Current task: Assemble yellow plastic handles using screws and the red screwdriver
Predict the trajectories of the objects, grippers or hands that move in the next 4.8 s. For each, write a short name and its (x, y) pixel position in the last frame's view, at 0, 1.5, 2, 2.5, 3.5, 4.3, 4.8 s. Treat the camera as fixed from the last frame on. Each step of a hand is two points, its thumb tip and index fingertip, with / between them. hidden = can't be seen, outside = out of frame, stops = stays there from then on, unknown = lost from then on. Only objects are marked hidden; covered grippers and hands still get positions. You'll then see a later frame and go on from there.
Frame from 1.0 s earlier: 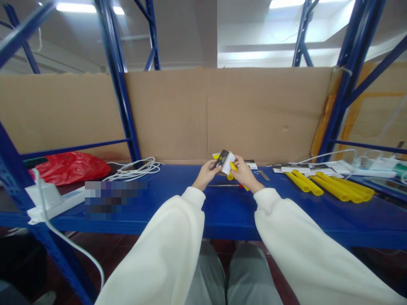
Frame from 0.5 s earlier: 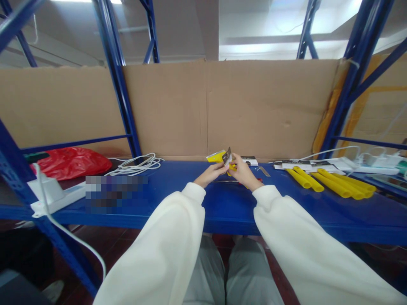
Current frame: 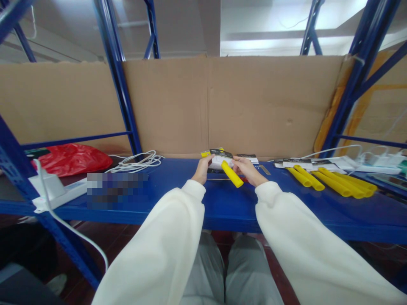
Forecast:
yellow plastic scraper handle: (228, 170) (208, 164) (214, 166) (217, 170) (216, 170) (211, 179) (206, 183)
black and white packaging card: (221, 158) (249, 158) hidden hidden (244, 158) stops
left hand: (215, 152)/(215, 155) (206, 155)/(202, 155) (213, 157)/(210, 157) (218, 163)/(217, 162) (218, 163)/(215, 161) (215, 162)/(215, 160) (212, 173)/(213, 171)
right hand: (229, 161)/(228, 158) (259, 153)/(262, 151) unknown

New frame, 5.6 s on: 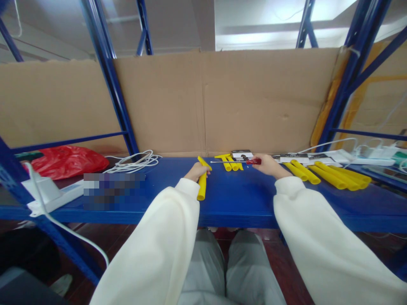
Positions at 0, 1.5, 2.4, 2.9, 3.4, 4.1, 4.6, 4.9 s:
right hand: (252, 166)/(249, 163) (255, 161)/(253, 159) (255, 160)/(252, 158) (255, 159)/(252, 155) (256, 149)/(257, 153) (257, 148)/(261, 154) (259, 155)/(261, 155) unknown

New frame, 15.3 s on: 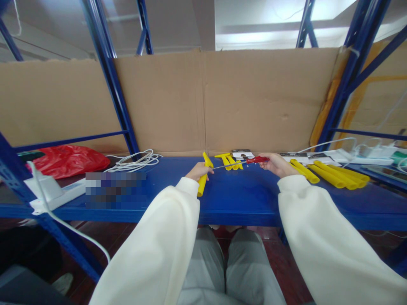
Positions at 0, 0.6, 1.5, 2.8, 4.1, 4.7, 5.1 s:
red-handled screwdriver: (255, 160) (252, 164) (247, 173) stops
left hand: (213, 173)/(215, 170) (213, 173)/(215, 169) (215, 173)/(216, 169) (215, 173)/(216, 168) (216, 174)/(219, 169) (221, 171)/(220, 167) (221, 166)/(221, 163)
right hand: (256, 156)/(258, 155) (249, 162)/(253, 159) (246, 178)/(247, 173) (238, 170)/(237, 168) (216, 170)/(214, 172) (222, 171)/(220, 170) (257, 161)/(258, 164)

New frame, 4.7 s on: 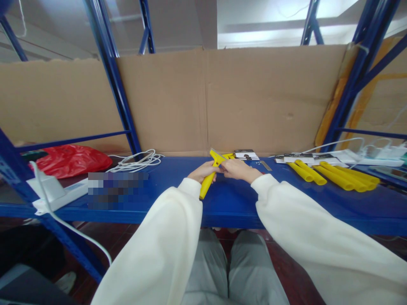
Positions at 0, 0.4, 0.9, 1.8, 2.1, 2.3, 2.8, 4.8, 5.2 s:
yellow plastic scraper handle: (209, 176) (209, 176) (232, 172) (221, 166) (204, 170) (203, 171) stops
left hand: (224, 172)/(223, 168) (224, 167)/(224, 163) (244, 162)/(244, 166) (229, 154)/(232, 156) (209, 158)/(212, 158) (208, 159)/(212, 159) (209, 160)/(212, 160) (212, 161)/(216, 161) (213, 161)/(216, 161)
right hand: (225, 172)/(223, 171) (260, 162)/(261, 164) (262, 164)/(261, 166) (255, 164)/(248, 167) (247, 166)/(244, 169) (249, 167)/(245, 169) (255, 165)/(248, 169) unknown

